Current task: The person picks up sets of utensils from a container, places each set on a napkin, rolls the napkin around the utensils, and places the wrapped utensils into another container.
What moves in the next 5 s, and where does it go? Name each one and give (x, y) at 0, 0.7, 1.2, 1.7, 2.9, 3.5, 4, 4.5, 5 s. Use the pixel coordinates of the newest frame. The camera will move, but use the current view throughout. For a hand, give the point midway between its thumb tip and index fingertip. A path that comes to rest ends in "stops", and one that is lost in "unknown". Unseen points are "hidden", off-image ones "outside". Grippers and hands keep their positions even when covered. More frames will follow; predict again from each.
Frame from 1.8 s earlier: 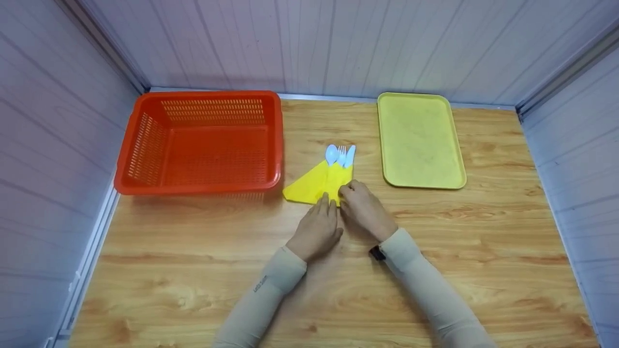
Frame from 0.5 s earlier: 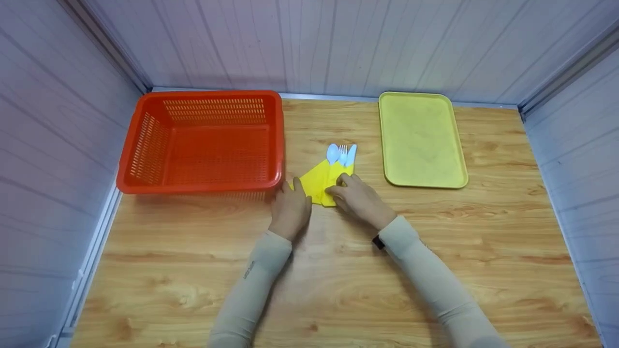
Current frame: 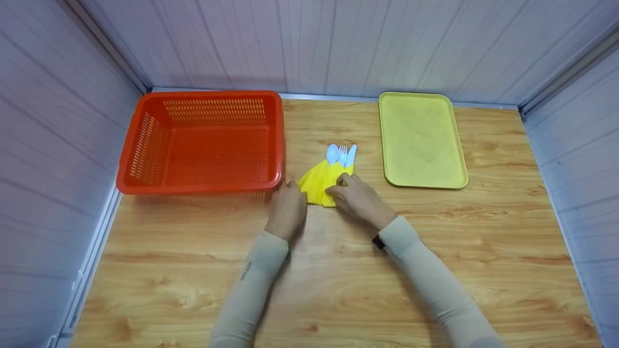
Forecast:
left hand: (295, 189) (320, 187) (331, 188) (336, 191) (333, 186) (335, 188) (330, 186) (331, 187) (336, 188)
right hand: (327, 193) (327, 192) (335, 188) (339, 192) (350, 193) stops

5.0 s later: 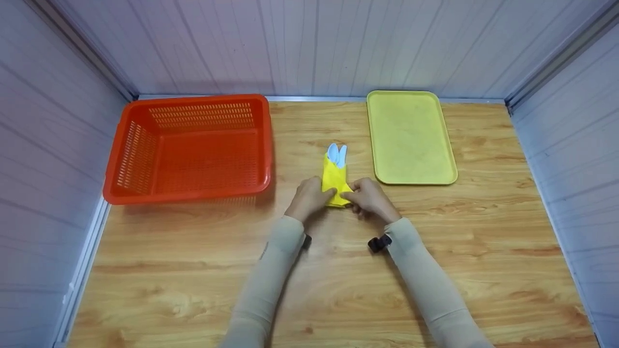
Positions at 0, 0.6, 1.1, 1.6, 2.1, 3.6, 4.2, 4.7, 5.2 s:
yellow napkin bundle with plastic utensils: (336, 177) (338, 176) (341, 176) (340, 185) (338, 188) (337, 191) (330, 187) (328, 186) (333, 182)
left hand: (326, 189) (328, 186) (333, 187) (334, 196) (332, 199) (334, 203) (329, 199) (330, 197) (333, 194)
right hand: (343, 197) (343, 196) (348, 195) (350, 207) (349, 213) (351, 215) (350, 209) (346, 200) (346, 199)

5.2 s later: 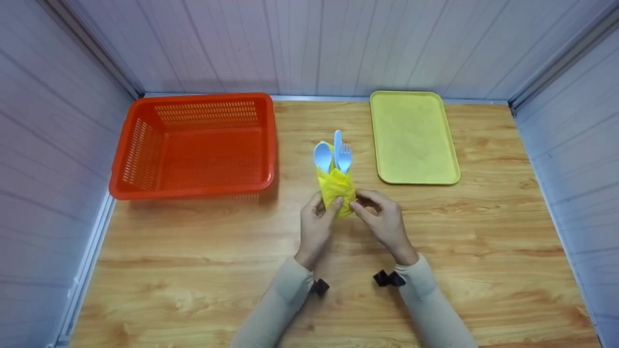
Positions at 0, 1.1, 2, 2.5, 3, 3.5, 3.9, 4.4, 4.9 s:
yellow napkin bundle with plastic utensils: (336, 180) (345, 178) (341, 177) (315, 158) (253, 133) (247, 143) (252, 151) stops
left hand: (336, 192) (347, 193) (341, 191) (313, 178) (253, 149) (244, 155) (245, 161) stops
right hand: (349, 197) (356, 200) (350, 201) (353, 200) (354, 204) (352, 207) (347, 209) stops

